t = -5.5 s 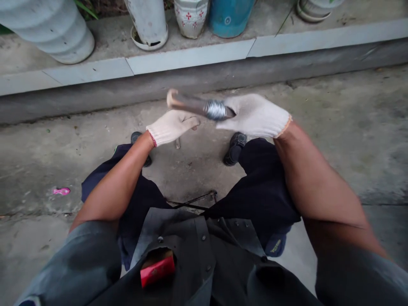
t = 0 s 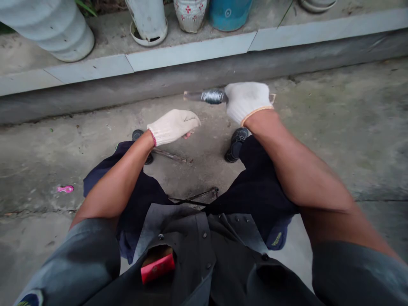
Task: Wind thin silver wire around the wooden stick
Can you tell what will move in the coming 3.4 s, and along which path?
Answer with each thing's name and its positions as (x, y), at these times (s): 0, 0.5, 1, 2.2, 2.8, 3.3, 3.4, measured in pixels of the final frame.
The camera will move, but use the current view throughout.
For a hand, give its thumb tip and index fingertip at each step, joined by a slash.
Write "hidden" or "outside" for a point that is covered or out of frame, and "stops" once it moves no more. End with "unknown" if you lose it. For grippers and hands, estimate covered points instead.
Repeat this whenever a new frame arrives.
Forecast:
wooden stick with wire coil: (218, 96) (206, 124) (209, 98) (211, 126) (210, 78) (212, 131) (209, 135)
thin silver wire: (203, 100) (194, 125) (197, 98) (197, 129) (202, 102) (199, 129) (199, 134)
thin flat wooden stick: (172, 156) (168, 156) (174, 155) (175, 162) (179, 167) stops
left hand: (198, 126)/(196, 133) (188, 118)/(185, 125) (198, 126)/(199, 133) (193, 124)/(188, 131) (202, 120)/(197, 132) (193, 126)/(184, 133) (194, 127)/(186, 134)
right hand: (220, 105)/(227, 103) (215, 132)/(218, 129) (226, 101)/(222, 103) (228, 125)/(225, 129) (222, 95)/(227, 89) (232, 131)/(226, 133) (227, 134)/(226, 135)

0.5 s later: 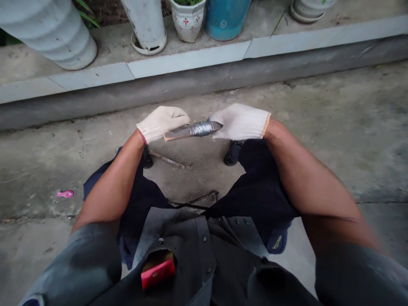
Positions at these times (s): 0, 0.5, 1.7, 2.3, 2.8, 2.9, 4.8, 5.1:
wooden stick with wire coil: (204, 128) (207, 103) (209, 130) (207, 85) (210, 135) (208, 138) (212, 134) (207, 136)
thin silver wire: (193, 129) (195, 103) (196, 133) (200, 107) (197, 133) stops
thin flat wooden stick: (168, 160) (173, 159) (175, 165) (179, 170) (178, 173) (178, 173) (186, 177) (187, 177)
left hand: (187, 123)/(184, 129) (197, 130)/(197, 136) (191, 128)/(187, 135) (201, 124)/(196, 136) (192, 131)/(184, 137) (193, 131)/(185, 138) (190, 131)/(183, 138) (192, 126)/(187, 130)
right hand: (213, 136)/(216, 133) (224, 106)/(219, 108) (226, 129)/(223, 132) (219, 100)/(224, 94) (230, 135)/(224, 137) (225, 137)/(224, 139) (225, 135)/(226, 135) (219, 147)/(226, 141)

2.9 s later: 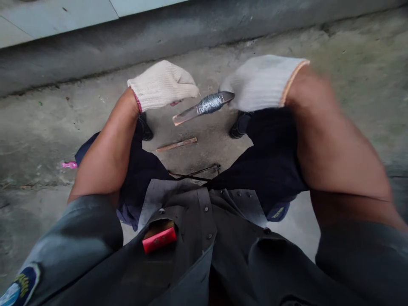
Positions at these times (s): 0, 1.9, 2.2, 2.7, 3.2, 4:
wooden stick with wire coil: (212, 103) (218, 98) (212, 99) (209, 36) (216, 112) (222, 73)
thin silver wire: (200, 101) (200, 101) (200, 97) (196, 36) (203, 112) (207, 77)
thin flat wooden stick: (177, 144) (186, 149) (187, 148) (198, 152) (201, 150) (204, 147)
left hand: (195, 92)/(185, 101) (191, 92)/(182, 101) (194, 83)/(186, 90) (203, 77)/(202, 89) (200, 101)/(192, 105) (212, 88)/(199, 103)
right hand: (235, 101)/(232, 103) (234, 98)/(236, 98) (226, 113)/(236, 106) (225, 61)/(230, 50) (238, 118)/(239, 112) (238, 79)/(240, 71)

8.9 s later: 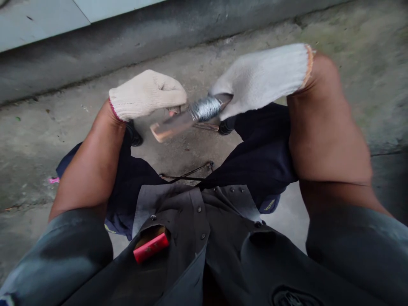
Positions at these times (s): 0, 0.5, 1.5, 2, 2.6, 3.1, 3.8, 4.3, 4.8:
wooden stick with wire coil: (205, 109) (207, 49) (208, 5) (209, 84) (197, 72) (212, 5) (210, 68) (190, 59) outside
thin silver wire: (193, 110) (190, 53) (188, 47) (192, 90) (186, 70) (188, 42) (194, 71) (179, 60) (193, 30)
thin flat wooden stick: (203, 127) (194, 118) (190, 109) (186, 110) (181, 107) (176, 103) (174, 104) (170, 108) (166, 113)
left hand: (186, 99)/(180, 107) (185, 84)/(193, 90) (197, 80)/(191, 90) (183, 88)/(182, 97) unknown
right hand: (222, 114)/(225, 109) (224, 61)/(225, 54) (200, 69)/(200, 64) (220, 93)/(226, 86) (210, 95)/(219, 88) (219, 43)/(223, 43) (222, 70)/(229, 69) (198, 81)/(208, 74) (230, 2)/outside

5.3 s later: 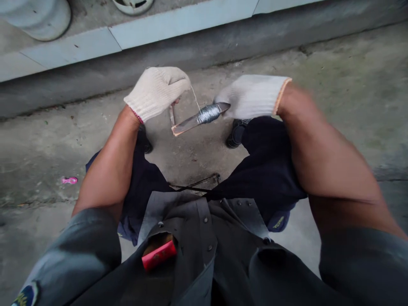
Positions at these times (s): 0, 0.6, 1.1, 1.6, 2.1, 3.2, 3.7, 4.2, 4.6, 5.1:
wooden stick with wire coil: (209, 113) (225, 31) (209, 113) (227, 33) (206, 114) (209, 118) (225, 37) (207, 117) (220, 49) (217, 97)
thin silver wire: (196, 98) (206, 72) (198, 115) (204, 67) (196, 107) (198, 118) (200, 68) (196, 112) (194, 61) (202, 102)
thin flat wooden stick: (171, 115) (174, 130) (169, 124) (168, 134) (163, 133) hidden hidden hidden (167, 144) (167, 148)
left hand: (187, 83)/(187, 99) (197, 100)/(201, 109) (193, 98)/(191, 105) (198, 97)/(198, 112) (190, 101)/(186, 112) unknown
right hand: (216, 110)/(218, 112) (229, 59)/(233, 52) (226, 111)/(226, 112) (228, 62)/(232, 56) (229, 112)/(224, 114) (227, 119)/(228, 118) (228, 66)/(234, 62) (229, 117)/(227, 117) (217, 88)/(225, 86) (238, 98)/(235, 97)

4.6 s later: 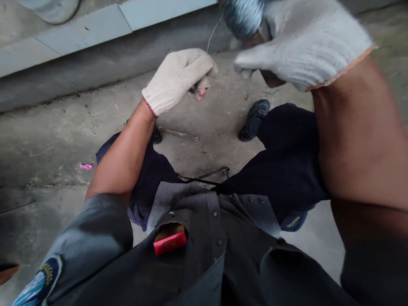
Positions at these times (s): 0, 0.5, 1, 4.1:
wooden stick with wire coil: (246, 19) (234, 82) hidden (226, 116)
thin silver wire: (212, 35) (217, 88) (217, 83) (215, 117)
left hand: (220, 66)/(216, 81) (210, 95)/(205, 106) (217, 92)/(206, 101) unknown
right hand: (237, 69)/(247, 67) (260, 82)/(256, 81) unknown

